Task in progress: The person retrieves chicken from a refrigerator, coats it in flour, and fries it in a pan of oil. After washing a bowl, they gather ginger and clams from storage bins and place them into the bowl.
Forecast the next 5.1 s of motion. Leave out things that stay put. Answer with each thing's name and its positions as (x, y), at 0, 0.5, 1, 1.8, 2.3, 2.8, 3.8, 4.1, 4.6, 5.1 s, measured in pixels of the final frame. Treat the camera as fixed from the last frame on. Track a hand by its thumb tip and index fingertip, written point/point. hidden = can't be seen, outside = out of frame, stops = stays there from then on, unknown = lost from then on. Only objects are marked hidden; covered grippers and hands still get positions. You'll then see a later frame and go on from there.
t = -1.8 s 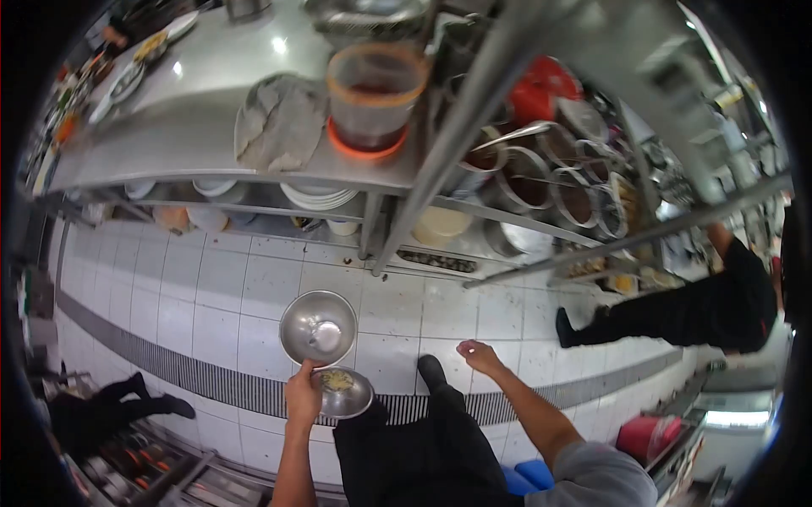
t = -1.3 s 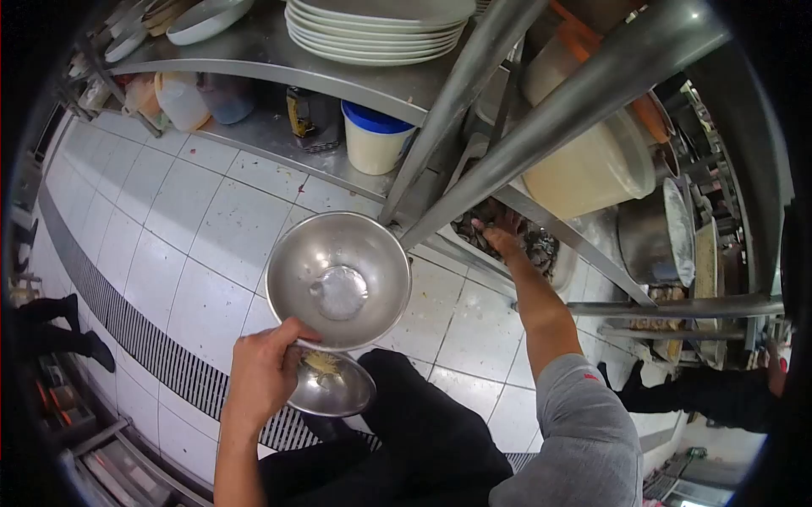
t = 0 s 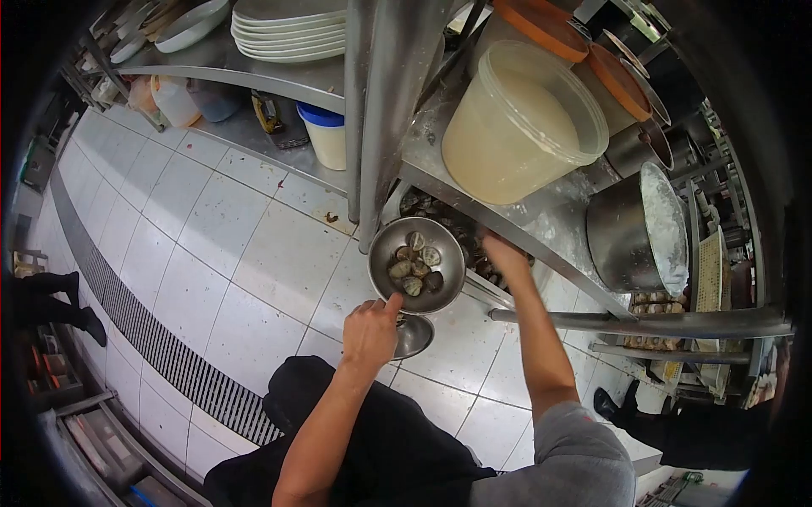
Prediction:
large steel mixing bowl: (416, 265) (423, 268) (435, 263) (433, 264) (436, 262) (431, 265) (444, 262) (444, 260) (446, 256) (438, 258)
small steel bowl with ginger: (405, 336) (415, 341) (419, 334) (422, 336) (422, 335) (423, 337) (435, 335) (434, 331) stops
bunch of clams: (415, 266) (421, 271) (432, 266) (431, 268) (433, 266) (426, 265) (437, 262) (438, 259) (442, 258) (434, 258)
left hand: (389, 317)/(394, 307) (397, 326)/(403, 314) (407, 318)/(414, 306) (406, 319)/(413, 305) (409, 314)/(415, 304) (406, 320)/(414, 306) (418, 318)/(426, 303) (419, 313)/(426, 298) (421, 308)/(427, 295) (412, 311)/(422, 300)
right hand: (480, 222)/(479, 216) (457, 222)/(464, 208) (466, 250)/(463, 242) (499, 238)/(504, 227) (498, 239)/(496, 229) (495, 216)/(483, 211) (463, 263)/(465, 252) (498, 232)/(493, 231) (470, 236)/(472, 220) (479, 248)/(483, 240)

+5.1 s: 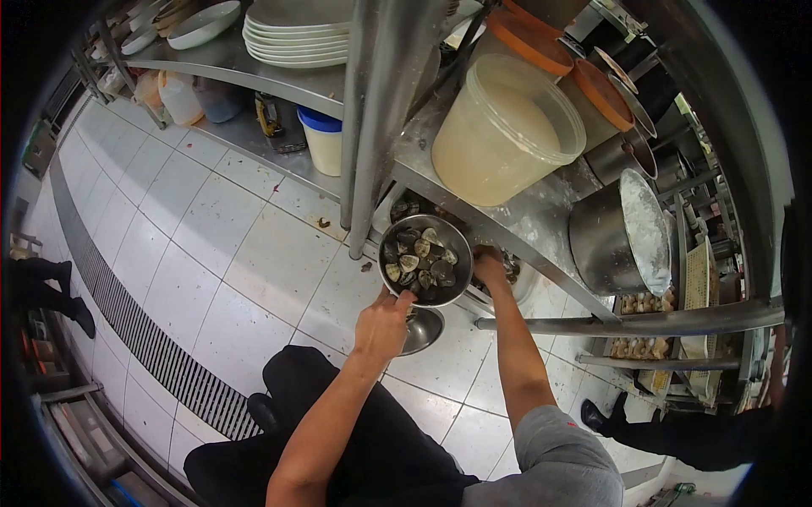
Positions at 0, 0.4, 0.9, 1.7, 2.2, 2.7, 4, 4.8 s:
large steel mixing bowl: (425, 260) (397, 263) (310, 284) outside hidden hidden (772, 325) (755, 218)
small steel bowl with ginger: (415, 328) (389, 335) (228, 369) hidden hidden hidden (773, 344) (760, 233)
bunch of clams: (421, 260) (393, 265) (307, 282) outside hidden hidden hidden (749, 201)
left hand: (399, 310)/(409, 300) (372, 318)/(381, 307) (219, 343)/(230, 309) unknown
right hand: (467, 256)/(470, 248) (449, 239)/(449, 230) (337, 295)/(342, 278) outside/(640, 480) unknown

